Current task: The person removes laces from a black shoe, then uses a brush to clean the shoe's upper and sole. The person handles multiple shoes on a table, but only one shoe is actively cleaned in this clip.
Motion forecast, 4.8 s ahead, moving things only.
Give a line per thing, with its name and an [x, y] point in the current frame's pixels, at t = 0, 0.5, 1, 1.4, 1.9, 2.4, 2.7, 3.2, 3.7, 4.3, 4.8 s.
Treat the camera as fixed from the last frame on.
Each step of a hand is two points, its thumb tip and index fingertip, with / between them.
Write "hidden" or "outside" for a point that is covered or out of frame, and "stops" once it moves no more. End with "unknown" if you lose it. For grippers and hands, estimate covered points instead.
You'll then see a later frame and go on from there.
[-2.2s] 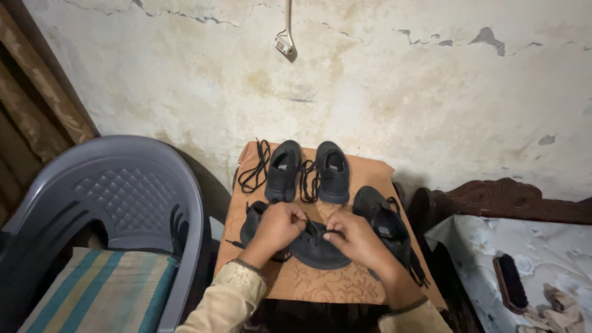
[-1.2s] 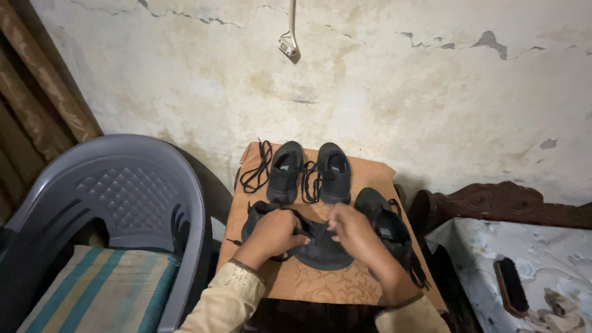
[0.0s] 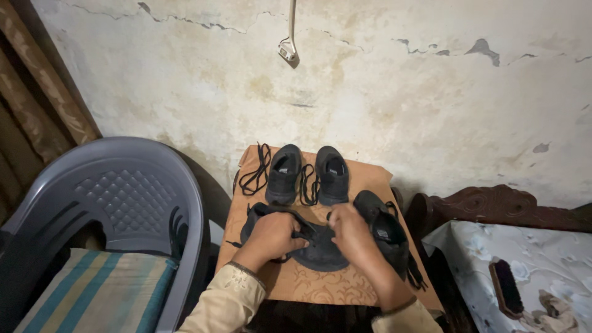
black shoelace: [328, 218] [320, 229] [322, 225] [314, 231] [310, 229] [324, 224] [324, 226] [328, 230] [314, 243] [319, 240] [313, 245]
left hand: [304, 247]/[290, 241] [303, 245]/[293, 235] [306, 245]/[302, 230] [306, 246]/[308, 230] [301, 228]/[297, 225] [274, 228]/[287, 223] [277, 230]/[288, 223] [297, 254]/[287, 240] [299, 251]/[292, 240] [295, 250]/[290, 241] [294, 250]/[287, 243]
right hand: [331, 224]/[332, 225] [325, 246]/[326, 239] [335, 230]/[327, 218] [324, 238]/[326, 233] [331, 234]/[333, 232] [339, 219]/[341, 222] [337, 234]/[329, 218] [334, 236]/[337, 234] [319, 251]/[324, 245] [324, 245]/[328, 243] [317, 254]/[321, 248]

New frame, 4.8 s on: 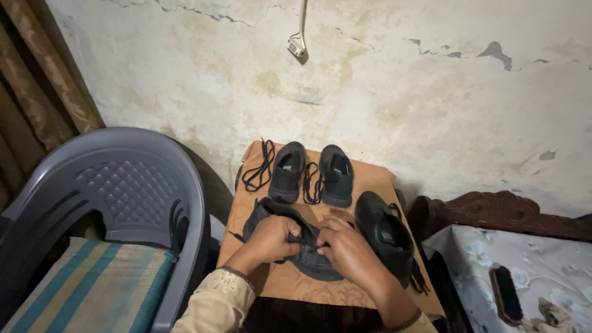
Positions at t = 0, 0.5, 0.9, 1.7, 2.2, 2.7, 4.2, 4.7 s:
black shoelace: [316, 243] [317, 239] [343, 234] [310, 226] [311, 237] [304, 227] [313, 230] [310, 227]
left hand: [296, 247]/[290, 241] [297, 249]/[292, 239] [297, 249]/[295, 239] [302, 221]/[300, 216] [312, 243]/[307, 237] [291, 205]/[293, 205] [305, 219]/[312, 212] [302, 224]/[302, 219]
right hand: [320, 253]/[324, 247] [320, 246]/[327, 235] [352, 221]/[354, 218] [323, 240]/[322, 229] [318, 235]/[318, 236] stops

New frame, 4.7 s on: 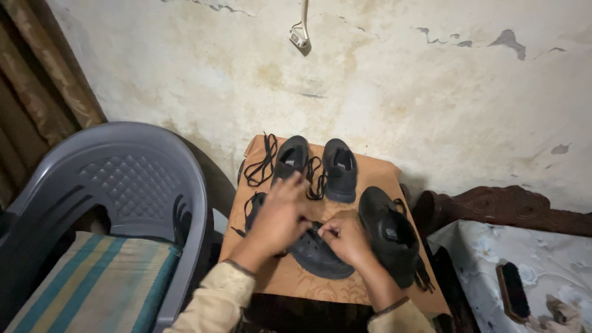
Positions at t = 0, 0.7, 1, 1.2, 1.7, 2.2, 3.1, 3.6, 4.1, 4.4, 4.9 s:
black sneaker: [305, 243] [307, 245] [309, 246] [307, 246] [300, 239] [299, 240] stops
black shoelace: [313, 225] [316, 232] [317, 230] [314, 227] [230, 170] [231, 224] [266, 245] [236, 226] [250, 244] [234, 224] [237, 231]
left hand: [305, 222]/[304, 217] [310, 237]/[312, 233] [310, 240]/[314, 229] [306, 220]/[307, 220] [220, 108]/[214, 100] [279, 215]/[271, 217] [262, 236]/[257, 236] [288, 231]/[279, 228] [250, 253]/[243, 247] [286, 241]/[269, 234] [288, 240]/[280, 240]
right hand: [322, 232]/[323, 232] [324, 234]/[323, 232] [323, 234]/[323, 233] [323, 234]/[322, 233] [321, 234]/[321, 232] [314, 225]/[313, 220] [297, 226]/[295, 224] stops

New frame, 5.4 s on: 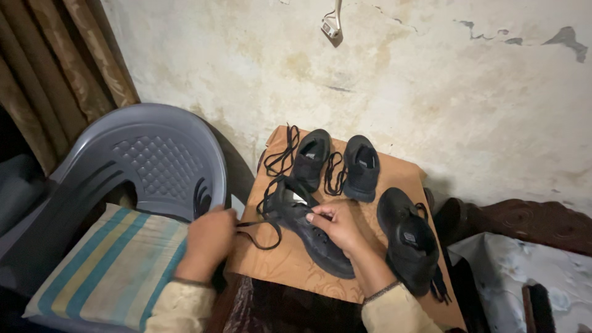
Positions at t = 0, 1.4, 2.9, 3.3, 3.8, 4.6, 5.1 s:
black shoelace: [256, 229] [286, 226] [272, 227] [243, 230] [254, 231] [272, 232] [243, 230]
left hand: [237, 220]/[239, 216] [297, 231]/[283, 222] [277, 232]/[266, 221] [297, 224]/[291, 220] [293, 230]/[282, 222] [278, 237]/[270, 227] [296, 225]/[288, 219]

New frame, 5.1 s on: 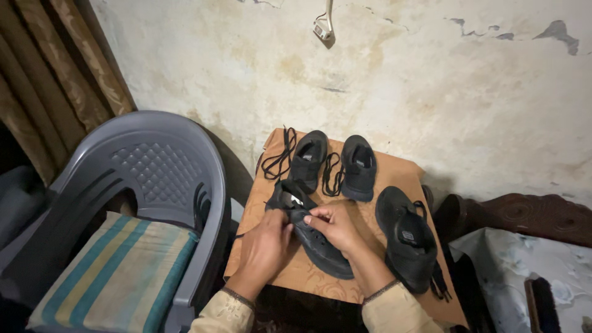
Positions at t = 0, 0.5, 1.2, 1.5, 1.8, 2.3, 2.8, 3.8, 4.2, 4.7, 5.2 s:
black sneaker: [306, 229] [305, 229] [306, 229] [305, 230] [306, 229] [306, 228] [293, 237] [314, 237] stops
black shoelace: [240, 236] [240, 239] [240, 239] [258, 233] [235, 244] [217, 193] [234, 184] [292, 193] [252, 197] [346, 239] [341, 157]
left hand: [292, 228]/[284, 223] [284, 243]/[277, 237] [293, 233]/[282, 229] [256, 236]/[246, 235] [295, 234]/[280, 224] [226, 197]/[229, 205] [240, 190]/[245, 197] [290, 185]/[304, 201] [137, 145]/[154, 144] [235, 197]/[221, 163] [321, 196]/[345, 206]
right hand: [306, 219]/[303, 219] [305, 219]/[303, 220] [305, 221]/[302, 219] [304, 220]/[303, 220] [305, 220]/[302, 218] [302, 217]/[300, 214] [320, 218]/[313, 214] [292, 213]/[284, 202] [315, 232]/[299, 225] [338, 178]/[316, 168] [417, 12]/outside

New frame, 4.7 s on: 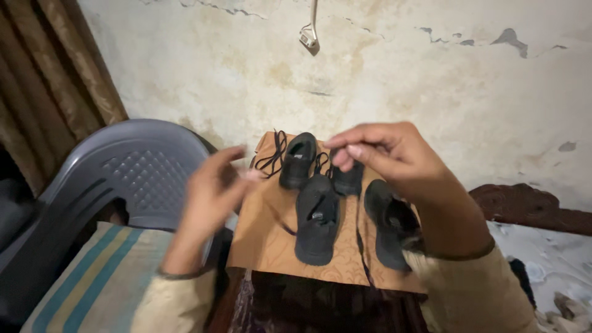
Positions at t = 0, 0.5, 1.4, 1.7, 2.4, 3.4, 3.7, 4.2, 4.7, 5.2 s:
black shoelace: [356, 199] [350, 133] [341, 118] [273, 149] [328, 132] [401, 141] [400, 146] [356, 202] [346, 221] [350, 222]
left hand: [256, 175]/[241, 149] [333, 166]/[352, 176] [260, 154]/[263, 169] [268, 140]/[272, 156] [309, 127]/[318, 143] [372, 179]/[372, 192] [358, 186]/[360, 172] [343, 177]/[340, 158] [334, 232]/[319, 209] [324, 244]/[308, 228]
right hand: [349, 148]/[330, 142] [407, 18]/[394, 5] [400, 45]/[410, 29] [333, 127]/[333, 109] [329, 109]/[326, 104] [445, 92]/[444, 73] [440, 99]/[436, 91] [373, 211]/[371, 209] [350, 269]/[354, 268] [341, 228]/[347, 205]

